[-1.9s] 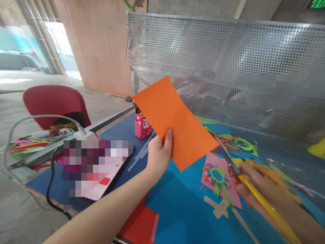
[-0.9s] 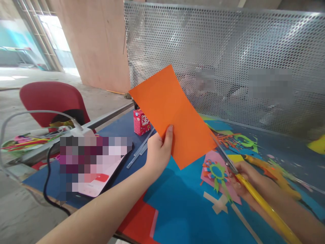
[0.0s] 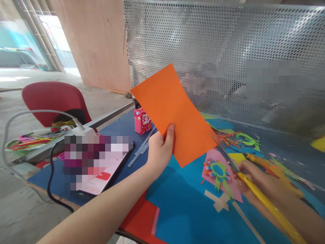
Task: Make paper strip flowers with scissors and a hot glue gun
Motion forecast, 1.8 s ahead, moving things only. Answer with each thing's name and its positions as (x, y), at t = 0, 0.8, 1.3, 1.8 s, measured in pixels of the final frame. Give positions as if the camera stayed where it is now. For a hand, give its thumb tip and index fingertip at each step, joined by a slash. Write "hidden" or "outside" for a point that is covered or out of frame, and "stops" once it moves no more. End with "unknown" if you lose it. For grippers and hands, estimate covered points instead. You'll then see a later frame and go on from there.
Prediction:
left hand: (172, 125)/(176, 128) (174, 127)/(177, 132) (175, 127)/(178, 134) (176, 128)/(179, 138)
right hand: (230, 176)/(241, 183) (229, 175)/(238, 181) (226, 174)/(237, 180) (224, 172)/(236, 180)

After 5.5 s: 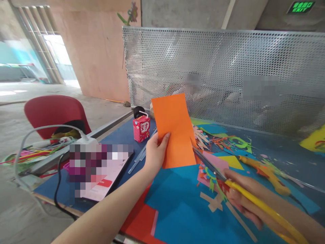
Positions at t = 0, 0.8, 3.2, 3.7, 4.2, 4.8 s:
orange paper sheet: (175, 131) (173, 131) (191, 141) (185, 139) (184, 144) (179, 146)
scissors with yellow and red handles: (226, 181) (226, 176) hidden hidden (233, 177) (234, 177)
narrow orange paper strip: hidden hidden hidden hidden (194, 162) (185, 165)
left hand: (170, 133)/(171, 133) (169, 133)/(169, 135) (195, 149)/(188, 152) (181, 140)/(178, 135) (176, 138)/(174, 131) (172, 137)/(172, 130)

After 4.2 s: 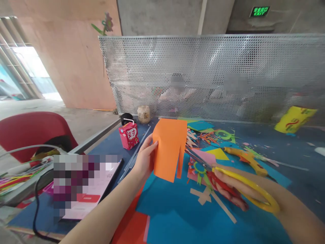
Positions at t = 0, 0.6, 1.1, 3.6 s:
orange paper sheet: (169, 146) (165, 149) (173, 160) (159, 172)
scissors with yellow and red handles: (215, 170) (217, 170) (216, 175) (215, 159)
narrow orange paper strip: (181, 161) (172, 166) (180, 178) (189, 174)
left hand: (161, 141)/(160, 134) (157, 141)/(158, 134) (167, 148)/(166, 138) (156, 158)/(151, 148)
right hand: (212, 168)/(228, 195) (214, 173)/(223, 191) (216, 179)/(226, 198) (215, 158)/(220, 159)

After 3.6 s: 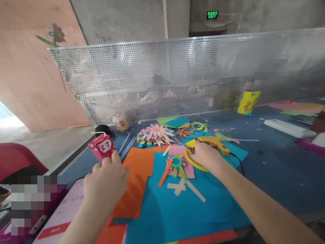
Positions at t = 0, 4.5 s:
scissors with yellow and red handles: (189, 152) (180, 169)
narrow orange paper strip: (165, 172) (137, 145)
left hand: (129, 166)/(125, 158) (137, 144)/(135, 144)
right hand: (188, 151)/(194, 151) (172, 176)/(177, 172)

